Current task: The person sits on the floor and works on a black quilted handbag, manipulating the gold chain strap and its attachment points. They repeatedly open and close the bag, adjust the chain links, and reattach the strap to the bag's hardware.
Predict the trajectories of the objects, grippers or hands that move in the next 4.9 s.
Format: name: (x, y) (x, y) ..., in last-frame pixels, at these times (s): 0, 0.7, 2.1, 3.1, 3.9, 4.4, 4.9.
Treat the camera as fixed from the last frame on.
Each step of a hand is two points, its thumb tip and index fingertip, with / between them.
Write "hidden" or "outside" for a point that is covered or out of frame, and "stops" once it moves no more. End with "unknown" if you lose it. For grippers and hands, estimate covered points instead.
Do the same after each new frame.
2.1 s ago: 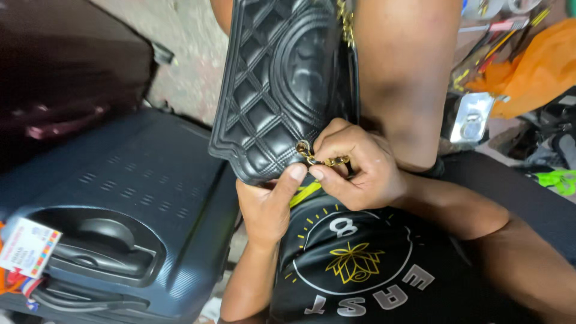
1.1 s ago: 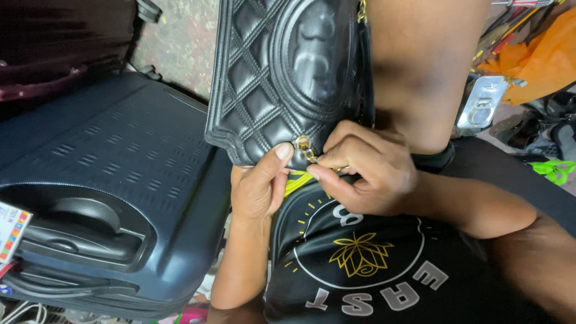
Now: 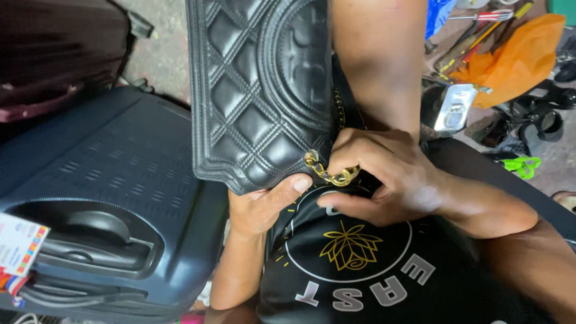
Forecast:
black quilted handbag: (261, 90) (259, 96) (272, 86) (278, 90) (279, 94) (278, 95) (274, 97)
gold chain strap: (331, 175) (330, 152) (325, 133) (339, 137) stops
left hand: (303, 180)/(294, 154) (305, 181)/(297, 155) (282, 179)/(275, 131) (280, 127)/(280, 79) (282, 126)/(278, 79) stops
right hand: (327, 197)/(336, 170) (326, 159)/(330, 142) (329, 172)/(319, 162) (338, 175)/(339, 170) (329, 174)/(335, 172) (328, 175)/(332, 173) (331, 169)/(331, 173)

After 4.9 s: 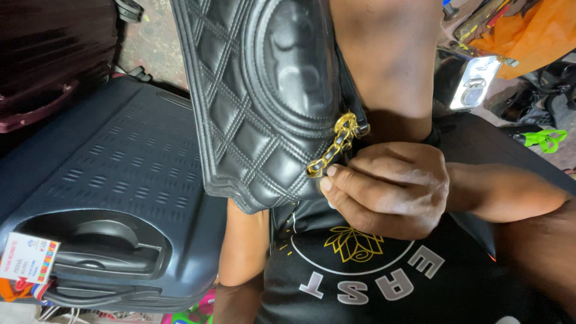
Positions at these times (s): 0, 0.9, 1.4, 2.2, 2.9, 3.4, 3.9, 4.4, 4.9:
black quilted handbag: (265, 99) (266, 98) (258, 86) (258, 90) (256, 91) (253, 87) (255, 91) (251, 96) (257, 92)
gold chain strap: (334, 148) (329, 147) (334, 143) (335, 149) (332, 148) (333, 149) (333, 153) (329, 160) (338, 152)
left hand: (276, 126)/(269, 70) (270, 125)/(260, 70) (269, 119)/(259, 65) (277, 127)/(268, 73) (280, 129)/(270, 77) (282, 127)/(272, 75) (278, 129)/(268, 77) (285, 127)/(276, 79) (285, 119)/(275, 69)
right hand: (329, 179)/(328, 186) (323, 191)/(320, 186) (368, 119)/(363, 96) (357, 140)/(349, 127) (354, 144)/(353, 129) (356, 138)/(353, 127) (355, 152)/(344, 139) (341, 162)/(345, 152) (350, 153)/(355, 142)

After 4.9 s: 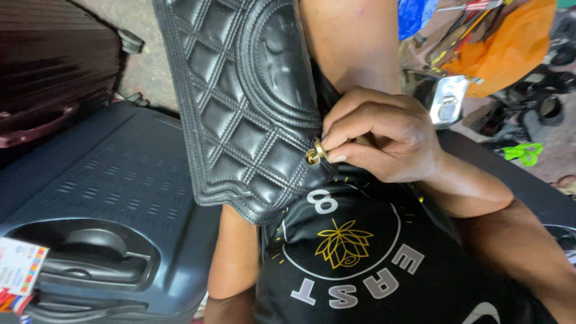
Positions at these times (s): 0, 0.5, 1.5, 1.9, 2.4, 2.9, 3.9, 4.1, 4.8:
black quilted handbag: (243, 103) (246, 106) (253, 105) (250, 107) (246, 110) (244, 113) (347, 40) (355, 26) (349, 30)
gold chain strap: (316, 153) (317, 152) (322, 149) (320, 150) (321, 157) (359, 140) (417, 86) (426, 78) (420, 99)
left hand: (270, 128)/(260, 87) (277, 131)/(267, 88) (285, 160)/(260, 122) (283, 162)/(256, 128) (284, 167)/(252, 139) (289, 172)/(268, 144) (368, 92)/(348, 86) (442, 81)/(429, 56) (425, 106)/(418, 84)
right hand: (327, 154)/(330, 142) (329, 161)/(330, 147) (334, 148)/(327, 135) (337, 154)/(325, 147) (335, 158)/(326, 149) (325, 159)/(322, 153) (388, 135)/(407, 91) (424, 91)/(420, 79) (444, 118)/(430, 77)

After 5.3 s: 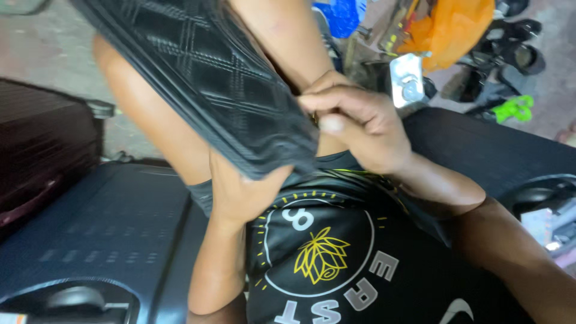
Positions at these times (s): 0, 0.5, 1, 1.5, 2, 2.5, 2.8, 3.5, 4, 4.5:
black quilted handbag: (212, 76) (185, 130) (171, 132) (173, 119) (184, 131) (177, 137) (206, 93) (263, 69) (252, 74) (248, 77)
gold chain strap: (291, 137) (255, 178) (227, 176) (229, 156) (228, 174) (219, 158) (279, 146) (342, 97) (335, 114) (348, 103)
left hand: (296, 162)/(266, 120) (234, 190)/(219, 180) (229, 190)/(215, 174) (227, 175)/(213, 166) (211, 185)/(199, 168) (198, 201)/(191, 168) (266, 162)/(262, 132) (321, 110)/(312, 81) (319, 105)/(311, 98) (322, 133)/(309, 133)
right hand: (321, 122)/(301, 105) (249, 190)/(225, 170) (233, 198)/(213, 170) (243, 160)/(233, 148) (237, 183)/(237, 169) (218, 160)/(216, 150) (284, 131)/(280, 105) (368, 92)/(341, 66) (360, 96)/(338, 89) (354, 117)/(344, 108)

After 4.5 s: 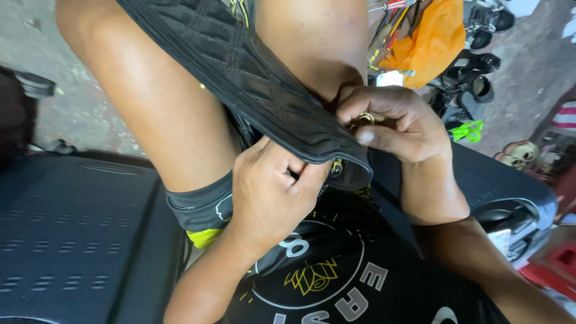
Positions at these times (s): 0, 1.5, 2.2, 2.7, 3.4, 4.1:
black quilted handbag: (248, 81) (175, 142) (157, 127) (156, 134) (149, 133) (161, 136)
gold chain strap: (356, 124) (242, 193) (193, 150) (196, 156) (185, 183) (210, 174)
left hand: (326, 154)/(313, 153) (215, 191)/(217, 184) (182, 196)/(167, 199) (133, 209)/(127, 202) (156, 196)/(128, 165) (151, 176)/(144, 151)
right hand: (358, 139)/(346, 128) (237, 174)/(237, 170) (197, 138)/(196, 130) (197, 152)/(192, 145) (189, 183)/(191, 174) (190, 180)/(182, 171)

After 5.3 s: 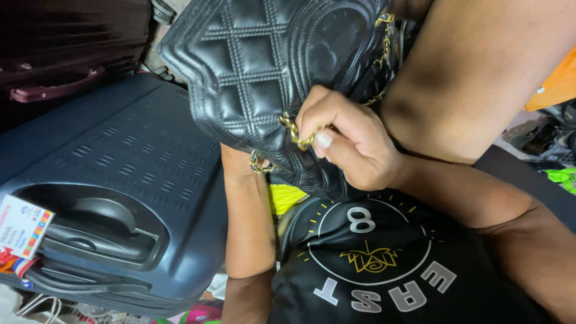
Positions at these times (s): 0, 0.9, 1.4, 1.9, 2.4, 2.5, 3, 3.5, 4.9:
black quilted handbag: (279, 79) (275, 74) (275, 79) (275, 76) (276, 71) (276, 67) (275, 74) (274, 75) (264, 77)
gold chain strap: (297, 135) (289, 148) (304, 149) (298, 150) (302, 143) (292, 145) (281, 149) (299, 161) (327, 128)
left hand: (261, 91)/(258, 61) (249, 96)/(248, 62) (240, 111)/(241, 75) (235, 115)/(240, 75) (213, 166)/(231, 99) (260, 182)/(254, 126) (265, 158)/(257, 135) (269, 147)/(255, 126) (276, 165)/(259, 135)
right hand: (316, 133)/(305, 136) (291, 174)/(301, 165) (311, 152)/(303, 124) (310, 158)/(305, 137) (321, 159)/(310, 138) (313, 162)/(302, 140) (302, 176)/(289, 158) (297, 172)/(307, 142) (310, 146)/(308, 120)

